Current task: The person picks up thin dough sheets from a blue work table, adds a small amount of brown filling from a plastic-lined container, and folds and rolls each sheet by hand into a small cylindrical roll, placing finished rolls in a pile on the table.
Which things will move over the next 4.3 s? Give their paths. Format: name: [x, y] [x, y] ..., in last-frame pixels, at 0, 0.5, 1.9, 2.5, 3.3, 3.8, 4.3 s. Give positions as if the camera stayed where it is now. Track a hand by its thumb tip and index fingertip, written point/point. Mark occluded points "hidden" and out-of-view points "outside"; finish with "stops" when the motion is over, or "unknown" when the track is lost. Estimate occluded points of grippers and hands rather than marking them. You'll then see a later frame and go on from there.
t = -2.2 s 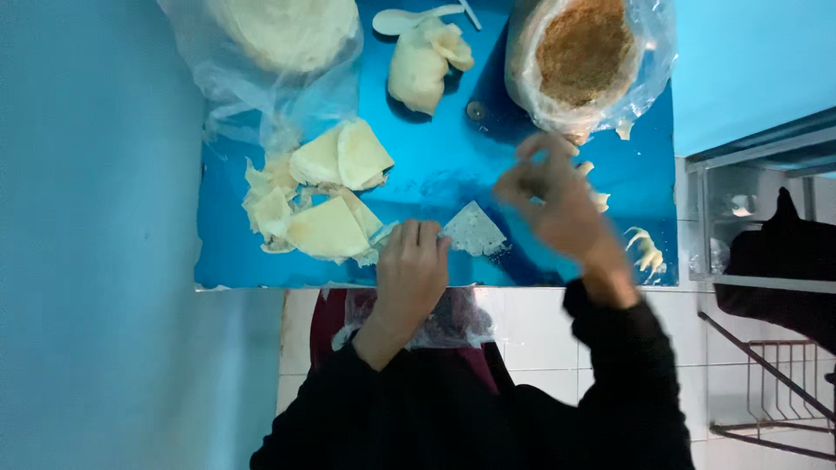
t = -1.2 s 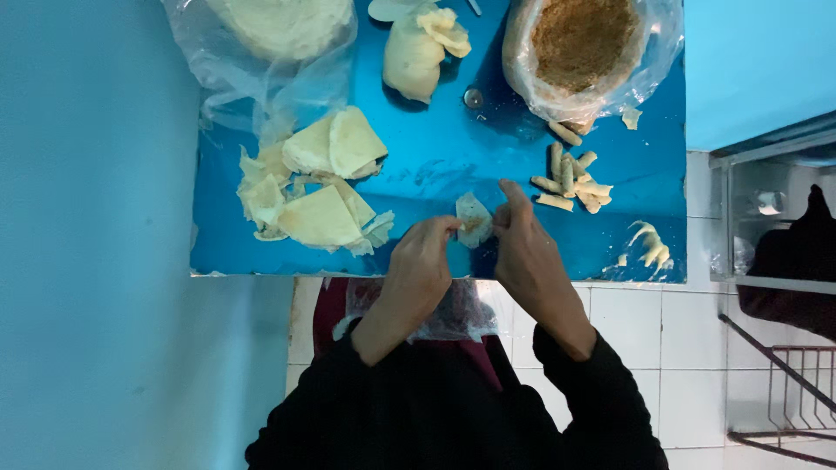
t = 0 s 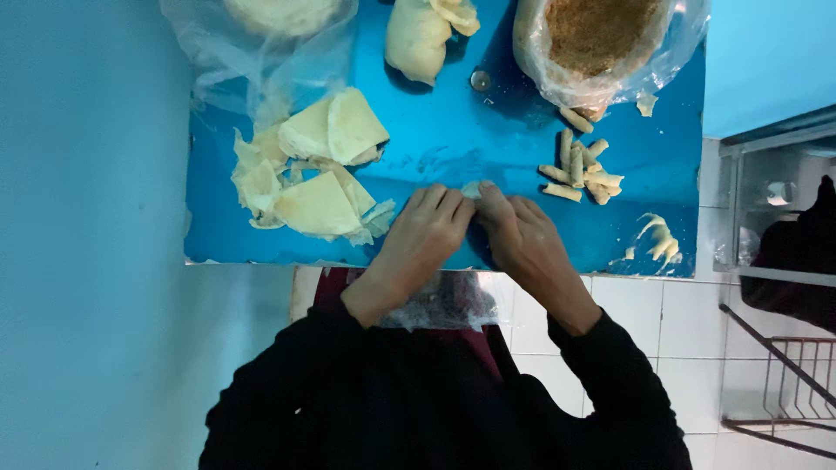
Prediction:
thin dough sheet wrapper: [472, 193] [473, 198] [483, 180] hidden hidden hidden hidden
thin dough sheet wrapper: hidden hidden hidden [308, 201] [497, 134] [470, 213] [470, 215]
left hand: [451, 226]/[460, 210] [461, 199]/[462, 193] [327, 198]/[328, 167] [275, 219]/[274, 202] [341, 238]/[333, 206] [448, 264]/[456, 226] [447, 269]/[455, 229]
right hand: [487, 219]/[487, 186] [490, 204]/[484, 158] [505, 177]/[512, 123] [338, 212]/[328, 166] [492, 154]/[510, 106] [585, 181]/[561, 140] [506, 207]/[460, 186]

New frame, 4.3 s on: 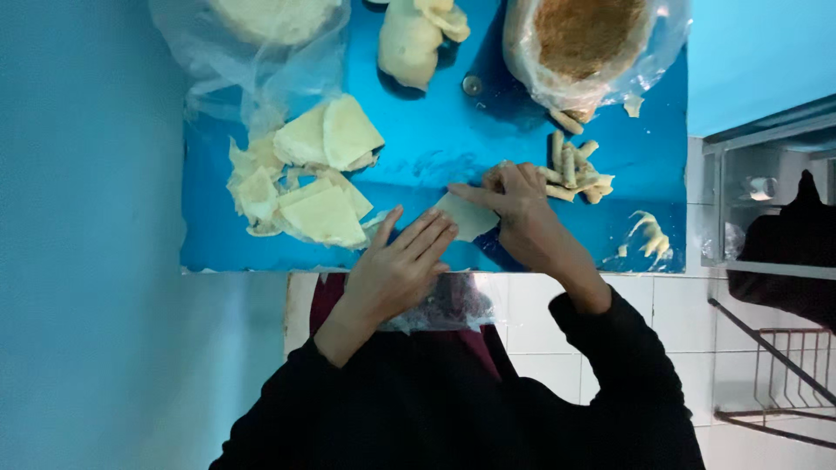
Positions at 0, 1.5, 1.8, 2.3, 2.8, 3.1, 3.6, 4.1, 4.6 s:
thin dough sheet wrapper: [466, 215] [458, 213] [442, 216] [461, 217] [465, 209] stops
left hand: [444, 268]/[451, 229] [429, 235]/[416, 218] [433, 226]/[421, 220] [434, 229]/[426, 227] [439, 252]/[456, 227] [448, 238]/[459, 220] [449, 237]/[455, 218] [454, 205]/[452, 200] [444, 234]/[449, 219]
right hand: [500, 206]/[455, 187] [583, 46]/[598, 12] [452, 222]/[455, 188] [494, 225]/[502, 179] [494, 228]/[495, 177] [483, 244]/[477, 187] [476, 225]/[477, 185] [482, 208]/[477, 157] [482, 222]/[486, 178]

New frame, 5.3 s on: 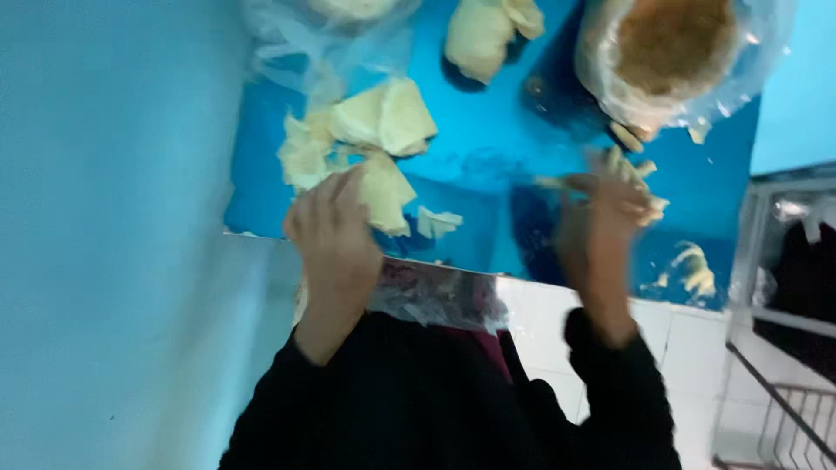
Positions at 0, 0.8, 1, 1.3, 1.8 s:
thin dough sheet wrapper: hidden [370, 174] [372, 168] [382, 171] [445, 180]
left hand: [371, 205]/[363, 166] [381, 193]/[352, 161] [390, 198]/[361, 159] [399, 198]/[373, 157] [368, 190]/[369, 174]
right hand: [563, 193]/[581, 149] [402, 187]/[410, 136] [394, 189]/[415, 135] [400, 185]/[422, 140] [471, 175]/[492, 141]

